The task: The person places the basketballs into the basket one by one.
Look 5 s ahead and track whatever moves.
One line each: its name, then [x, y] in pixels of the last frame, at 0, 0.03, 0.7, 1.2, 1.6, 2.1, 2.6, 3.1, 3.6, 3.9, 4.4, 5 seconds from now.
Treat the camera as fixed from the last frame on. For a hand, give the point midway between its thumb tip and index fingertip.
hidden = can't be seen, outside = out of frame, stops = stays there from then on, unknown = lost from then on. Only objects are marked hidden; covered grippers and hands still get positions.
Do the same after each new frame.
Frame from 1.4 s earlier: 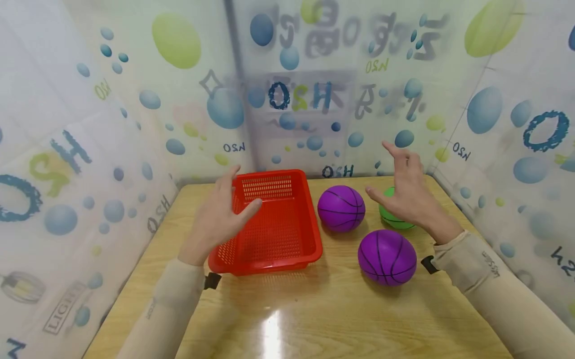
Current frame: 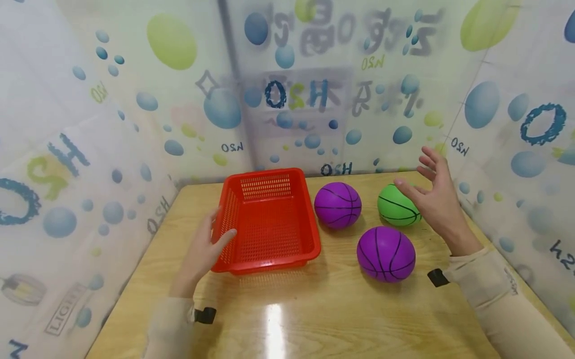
purple basketball: [385, 253] [385, 253] [385, 253] [385, 253] [385, 253] [383, 255] [387, 247] [385, 222] [372, 205] [363, 200] [340, 196] [313, 197]
right hand: [407, 162] [407, 162] [408, 189] [397, 221] [384, 235] [379, 239] [386, 233] [385, 207] [368, 190] [360, 185] [337, 183] [307, 185]

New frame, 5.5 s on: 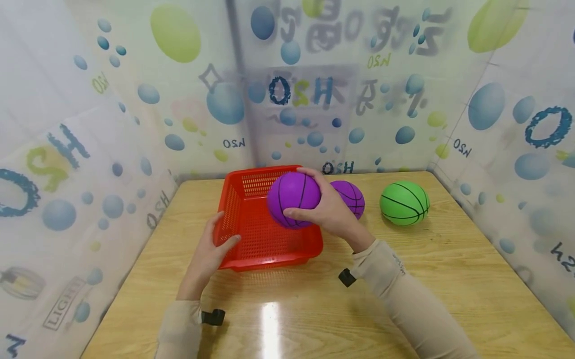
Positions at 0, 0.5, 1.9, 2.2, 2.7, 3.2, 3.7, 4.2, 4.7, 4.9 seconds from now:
purple basketball: [295, 200] [287, 207] [283, 233] stops
right hand: [288, 189] [277, 199] [281, 229] [280, 224] [293, 201] [342, 162] [360, 152] [353, 163] [347, 172] [344, 176]

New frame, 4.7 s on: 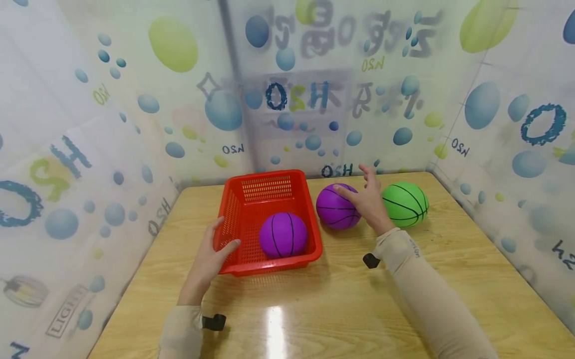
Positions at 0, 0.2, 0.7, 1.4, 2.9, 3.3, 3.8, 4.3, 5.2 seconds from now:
purple basketball: [339, 206] [339, 206] [339, 207] [339, 208] [342, 204] [340, 192] [325, 181] [306, 175] [284, 173]
right hand: [343, 174] [341, 179] [334, 189] [335, 195] [340, 191] [339, 179] [324, 168] [306, 163] [284, 162]

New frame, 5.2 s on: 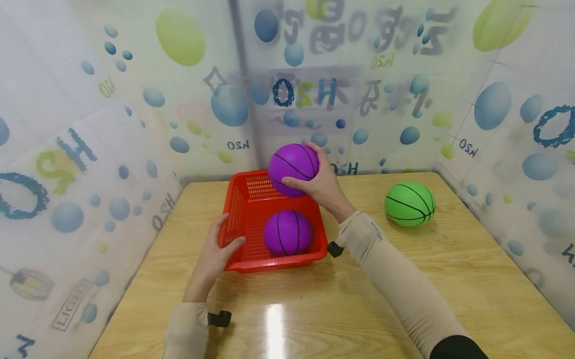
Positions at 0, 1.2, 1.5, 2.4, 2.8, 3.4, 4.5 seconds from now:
purple basketball: [294, 171] [289, 178] [288, 183] [288, 185] [287, 184] [285, 189] [259, 209]
right hand: [292, 159] [284, 167] [282, 173] [281, 175] [281, 174] [281, 177] [291, 167]

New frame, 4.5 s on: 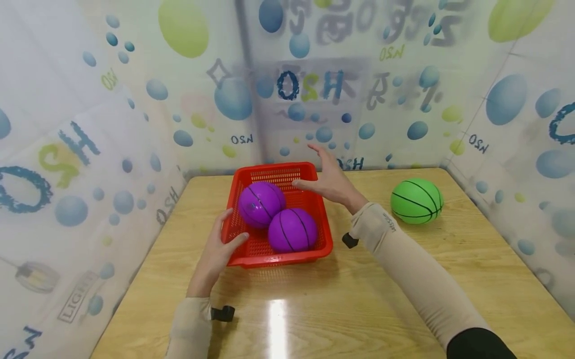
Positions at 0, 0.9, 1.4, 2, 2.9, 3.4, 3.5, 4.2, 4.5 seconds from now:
right hand: [295, 162] [308, 144] [334, 126] [376, 122] [416, 148] [417, 168] [417, 170] [415, 190] [418, 191]

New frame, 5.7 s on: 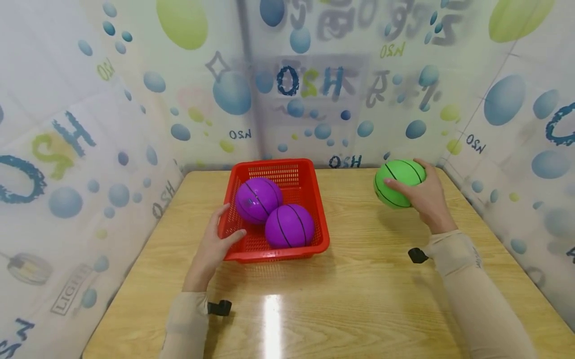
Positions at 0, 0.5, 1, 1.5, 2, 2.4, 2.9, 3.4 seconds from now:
green basketball: [400, 183] [385, 173] [368, 168] [352, 164] [334, 161] [318, 159] [310, 160] [287, 166]
right hand: [399, 168] [384, 157] [366, 153] [349, 150] [331, 148] [316, 148] [309, 151] [313, 154]

